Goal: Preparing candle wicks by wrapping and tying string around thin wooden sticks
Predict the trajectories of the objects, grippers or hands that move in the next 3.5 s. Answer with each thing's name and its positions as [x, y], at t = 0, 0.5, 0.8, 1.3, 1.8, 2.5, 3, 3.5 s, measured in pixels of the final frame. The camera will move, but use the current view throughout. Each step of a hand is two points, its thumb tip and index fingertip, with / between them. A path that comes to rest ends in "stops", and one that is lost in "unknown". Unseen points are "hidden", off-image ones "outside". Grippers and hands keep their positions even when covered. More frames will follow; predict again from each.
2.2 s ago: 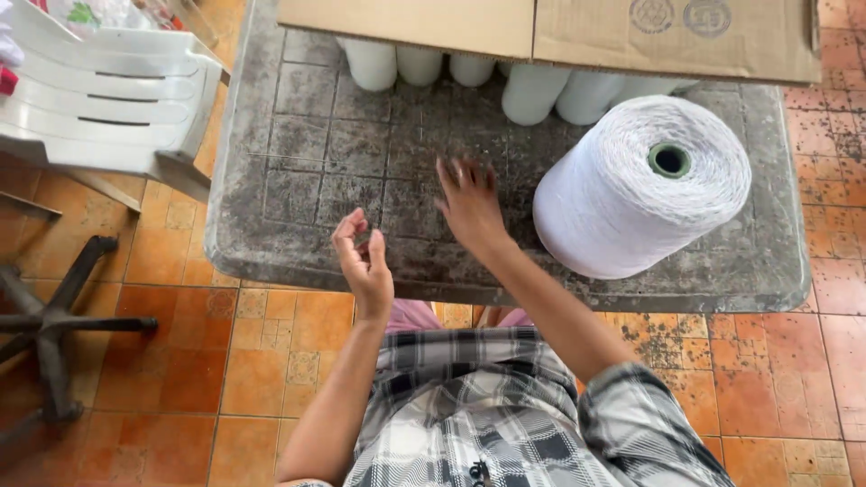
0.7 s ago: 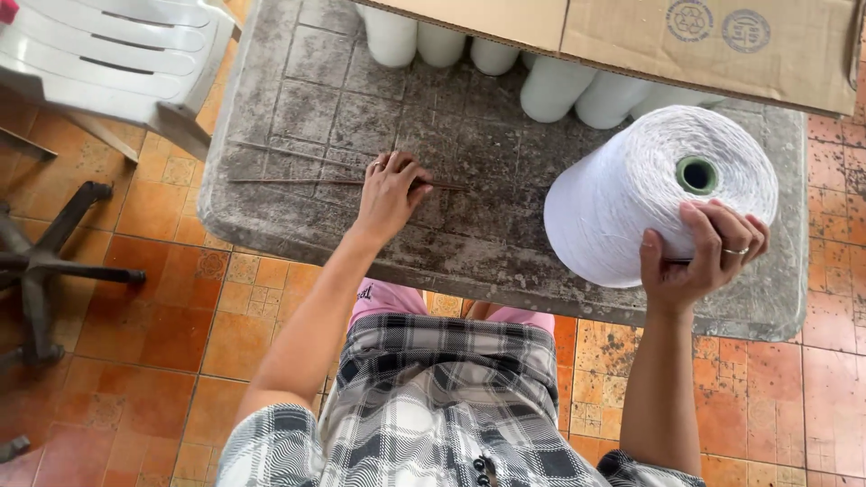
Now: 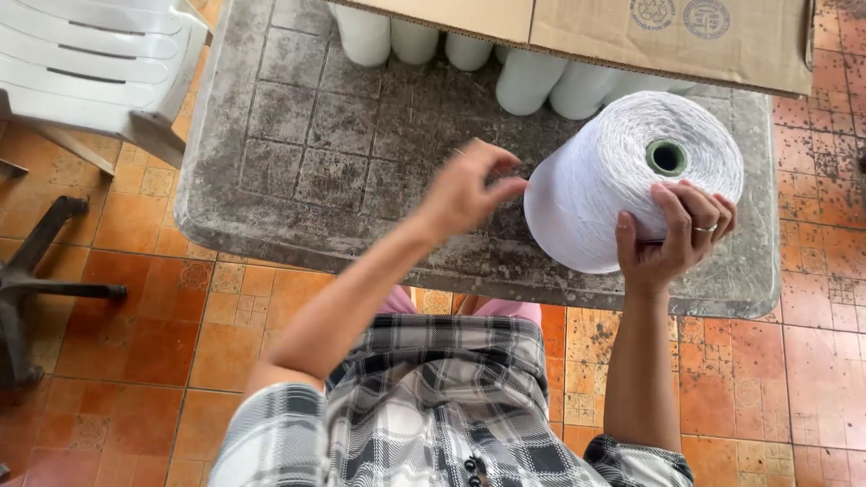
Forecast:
thin wooden stick: [349, 145] [361, 96] stops
thin wooden stick: [358, 145] [388, 93] stops
loose length of white string: hidden [553, 169] [546, 128] [578, 162] [478, 222] [513, 77] [561, 149] [510, 170]
left hand: [529, 184]/[518, 164] [530, 211]/[543, 228] [504, 154]/[512, 167] [495, 165]/[512, 199] [411, 79]/[425, 81] [322, 59]/[327, 63] [555, 151]/[561, 167] [428, 93]/[415, 107]
right hand: [627, 212]/[654, 190] [597, 265]/[609, 225] [603, 205]/[627, 188] [803, 130]/[788, 147] [577, 260]/[559, 260] [739, 70]/[753, 86] [597, 255]/[572, 269] [620, 198]/[613, 223]

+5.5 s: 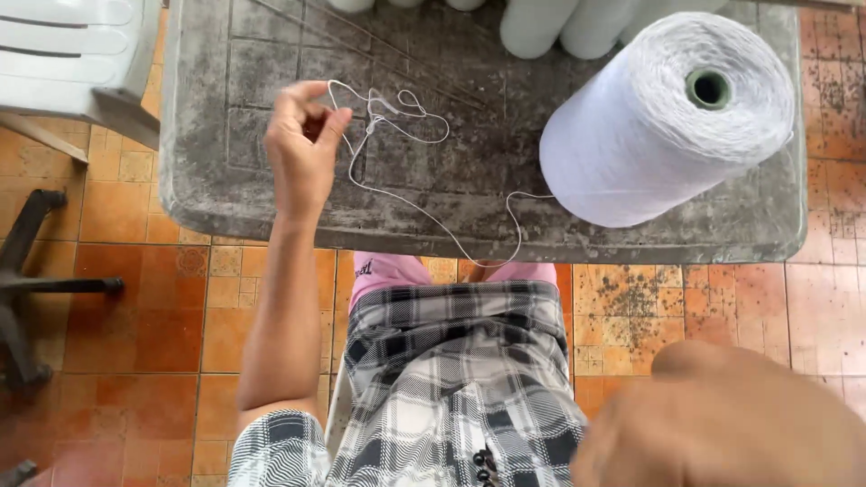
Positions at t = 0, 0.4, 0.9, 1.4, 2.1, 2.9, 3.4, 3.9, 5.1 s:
large cone of white string: [663, 119] [663, 119] [663, 119] [663, 119] [663, 119] [703, 128] [735, 116] [739, 126] [739, 126]
thin wooden stick: [372, 57] [372, 57] [378, 64] [385, 62] [384, 101] [401, 119] [492, 133] [493, 133] hidden
thin wooden stick: [392, 50] [392, 50] [392, 66] [404, 69] stops
loose length of white string: [379, 149] [370, 174] [387, 187] [373, 170] stops
left hand: [345, 109]/[326, 88] [370, 126]/[365, 127] [390, 169]/[392, 163] [463, 207]/[454, 198] [416, 142]/[401, 108] [445, 164]/[443, 159] [515, 191]/[515, 181] [519, 169]/[519, 149] [458, 199]/[453, 189]

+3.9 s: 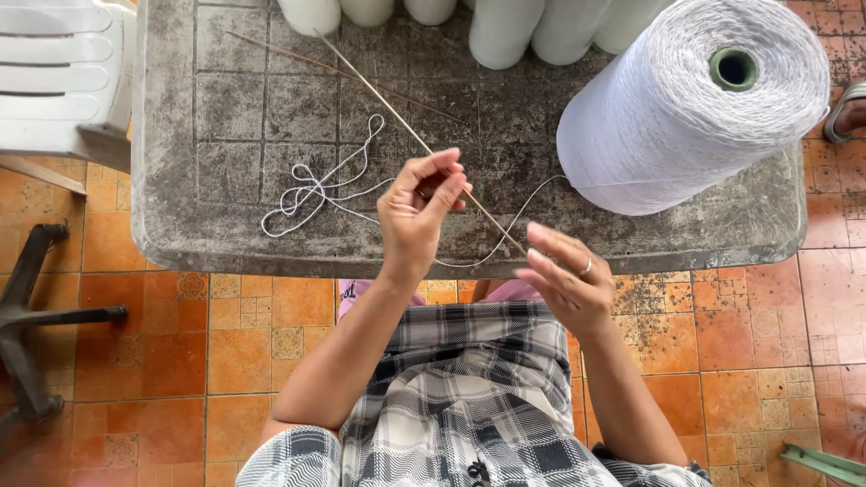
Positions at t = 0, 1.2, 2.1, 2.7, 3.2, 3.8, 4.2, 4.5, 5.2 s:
thin wooden stick: [424, 145] hidden [600, 261] [596, 258] [602, 264] [612, 263] [624, 251] [616, 255] [600, 254]
loose length of white string: [325, 188] [320, 189] [338, 196] [339, 196] [340, 200] [342, 205] stops
left hand: [460, 177]/[459, 157] [413, 209]/[409, 199] [491, 240]/[488, 240] [479, 240]/[487, 229] [484, 253]/[479, 261] [493, 249]/[482, 262] [500, 270]/[488, 279] [483, 234]/[484, 246] [489, 267]/[483, 283]
right hand: [509, 273]/[520, 259] [808, 356]/[794, 347] [495, 260]/[496, 240] [500, 248]/[491, 247] [507, 249]/[493, 245] [505, 254]/[491, 255] [512, 245]/[498, 246] [512, 248]/[497, 249] [503, 250]/[496, 252]

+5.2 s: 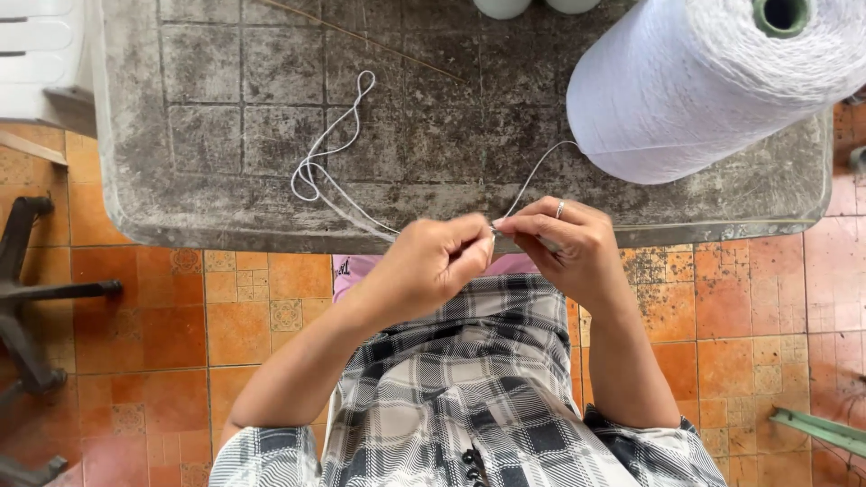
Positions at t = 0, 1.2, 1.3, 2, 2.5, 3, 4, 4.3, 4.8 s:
thin wooden stick: [636, 248] [639, 229] [638, 230] [621, 235] [619, 222] [620, 215] [624, 217] [631, 215] [621, 216]
left hand: [491, 247]/[484, 264] [482, 221]/[481, 235] [497, 250]/[490, 265] [475, 211]/[471, 232] [469, 196]/[457, 223] [474, 190]/[472, 209] [484, 201]/[477, 219] [503, 251]/[495, 265] [507, 250]/[506, 260]
right hand: [506, 228]/[498, 230] [508, 218]/[507, 227] [511, 217]/[510, 226] [498, 233]/[491, 242] [494, 232]/[491, 243] [498, 228]/[493, 236] [499, 223]/[505, 220] [508, 212]/[513, 213] [503, 221]/[506, 223]

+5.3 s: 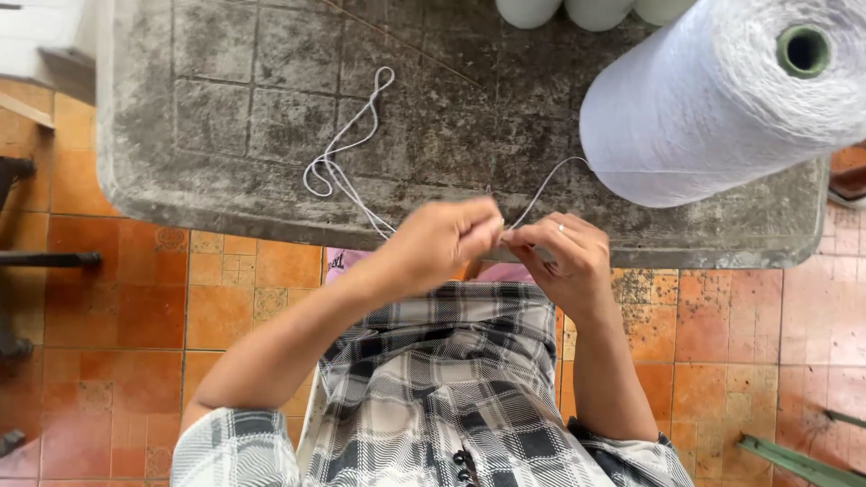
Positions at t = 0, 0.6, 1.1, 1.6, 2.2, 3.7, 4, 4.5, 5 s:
thin wooden stick: [629, 241] [640, 245] [648, 240] [638, 234] [619, 236] [634, 164] [421, 65] [499, 19] [484, 18]
left hand: [501, 232]/[489, 242] [492, 213]/[490, 234] [499, 215]/[498, 233] [506, 200]/[487, 218] [483, 199]/[481, 219] [456, 288]/[462, 278] [456, 177]/[458, 173] [493, 129]/[489, 124] [483, 131]/[487, 128]
right hand: [506, 235]/[504, 240] [519, 239]/[517, 250] [529, 232]/[528, 237] [512, 227]/[512, 232] [498, 233]/[495, 241] [449, 283]/[458, 292] [473, 200]/[472, 181] [473, 143]/[481, 144] [482, 157]/[477, 159]

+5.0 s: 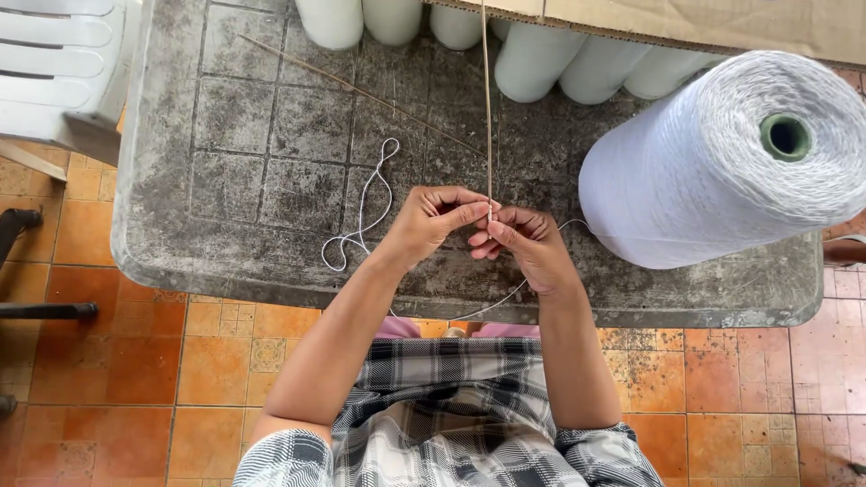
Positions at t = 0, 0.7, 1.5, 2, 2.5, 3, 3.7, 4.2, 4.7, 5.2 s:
thin wooden stick: [487, 103] [479, 111] [466, 110] [441, 108] [466, 112] [533, 122] [538, 72] [564, 93] [503, 79] [503, 84]
left hand: [488, 204]/[492, 200] [489, 206]/[493, 203] [488, 201]/[490, 192] [493, 204]/[495, 195] [489, 201]/[488, 196] [516, 199]/[518, 195] [515, 183]/[514, 180] [516, 199]/[522, 197] [504, 190]/[503, 181] [507, 187]/[505, 179]
right hand: [488, 226]/[482, 227] [488, 218]/[480, 222] [496, 219]/[485, 232] [496, 207]/[480, 224] [491, 210]/[498, 207] [511, 205]/[499, 214] [518, 194]/[515, 193] [514, 201]/[515, 202] [494, 207]/[503, 204] [489, 213]/[493, 208]

